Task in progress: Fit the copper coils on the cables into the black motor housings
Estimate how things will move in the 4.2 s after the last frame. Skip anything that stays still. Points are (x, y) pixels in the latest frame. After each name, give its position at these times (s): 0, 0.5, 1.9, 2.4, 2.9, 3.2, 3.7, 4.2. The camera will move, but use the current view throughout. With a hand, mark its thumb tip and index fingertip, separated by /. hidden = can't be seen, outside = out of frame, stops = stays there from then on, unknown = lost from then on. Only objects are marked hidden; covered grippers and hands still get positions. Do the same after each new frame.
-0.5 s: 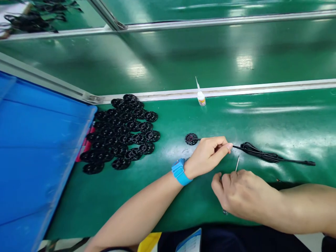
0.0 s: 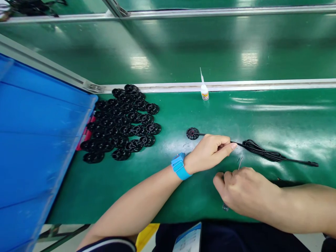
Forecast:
clear-handled screwdriver: (239, 168) (248, 168) (250, 162) (251, 161) (243, 152) (242, 152) hidden hidden
left hand: (236, 145)/(223, 159) (241, 151)/(222, 161) (239, 152)/(221, 161) (244, 179)/(248, 176) (245, 198)/(244, 177) (245, 201)/(242, 178) (249, 206)/(252, 179) (249, 225)/(252, 197)
right hand: (226, 186)/(228, 185) (239, 179)/(237, 182) (240, 170)/(235, 167) (239, 181)/(235, 185) (230, 179)/(222, 172) (229, 184)/(224, 181) (228, 189)/(231, 196) (212, 193)/(212, 194)

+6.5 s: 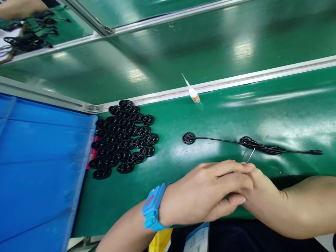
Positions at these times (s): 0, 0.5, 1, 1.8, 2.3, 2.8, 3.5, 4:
black motor housing with cable: (189, 139) (189, 139) (189, 139) (189, 139) (189, 139) (186, 138) (185, 142) (198, 136)
clear-handled screwdriver: hidden hidden (244, 146) (244, 145) (258, 142) (263, 142) (249, 138) (278, 138)
left hand: (247, 199)/(250, 196) (248, 215)/(252, 208) (275, 242)/(284, 221) (273, 245)/(287, 229) (215, 176)/(221, 176) (200, 144)/(197, 157) (202, 152)/(205, 163) (213, 151)/(215, 158)

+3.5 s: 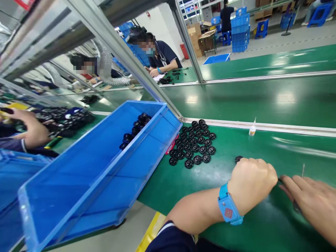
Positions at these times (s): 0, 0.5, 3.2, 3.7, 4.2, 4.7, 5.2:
black motor housing with cable: (239, 160) (248, 159) outside stops
black motor housing with cable: hidden hidden hidden hidden outside (252, 174) (254, 174)
clear-handled screwdriver: (301, 179) outside hidden hidden outside (284, 182) (293, 183)
left hand: (260, 171)/(262, 181) (268, 175)/(269, 181) (282, 193)/(288, 189) (290, 211)/(286, 196) (248, 168)/(245, 166) (254, 185)/(252, 170) (258, 187)/(253, 169)
right hand: (292, 193)/(289, 190) (318, 190)/(320, 179) unknown

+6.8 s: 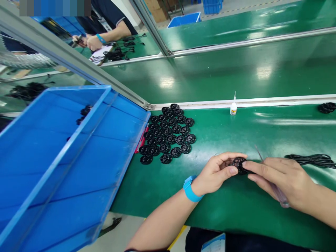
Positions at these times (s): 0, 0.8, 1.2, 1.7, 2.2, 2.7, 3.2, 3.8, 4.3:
black motor housing with cable: (239, 166) (242, 165) (241, 159) (238, 159) (240, 158) (239, 159) (239, 158) (239, 156) (241, 156)
clear-handled screwdriver: (272, 178) (275, 173) (272, 172) (267, 168) (270, 170) (266, 170) (266, 170) (266, 166) (268, 164)
left hand: (240, 171)/(246, 157) (240, 173)/(248, 157) (240, 170)/(243, 148) (242, 167)/(240, 154) (246, 167)/(241, 148) (245, 167)/(242, 154) (245, 166)/(241, 155) (243, 164)/(242, 148) (245, 165)/(242, 148)
right hand: (253, 175)/(245, 167) (262, 175)/(261, 176) (258, 170)/(253, 170) (251, 167)/(250, 166) (254, 166)/(253, 168) (252, 164)/(251, 169) (254, 166)/(252, 171) (251, 163)/(252, 163) (252, 163)/(253, 162)

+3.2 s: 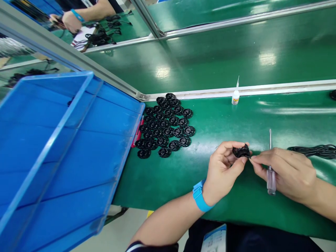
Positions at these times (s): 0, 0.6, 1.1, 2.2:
black motor housing with cable: (242, 151) (242, 149) (244, 149) (246, 157)
clear-handled screwdriver: (271, 164) (271, 159) (274, 157) (253, 131)
left hand: (249, 159)/(244, 148) (246, 158)/(245, 141) (248, 158)/(245, 141) (252, 164)/(244, 153)
right hand: (258, 159)/(257, 165) (255, 156)/(256, 156) (256, 156)/(257, 155) (245, 140)/(248, 134)

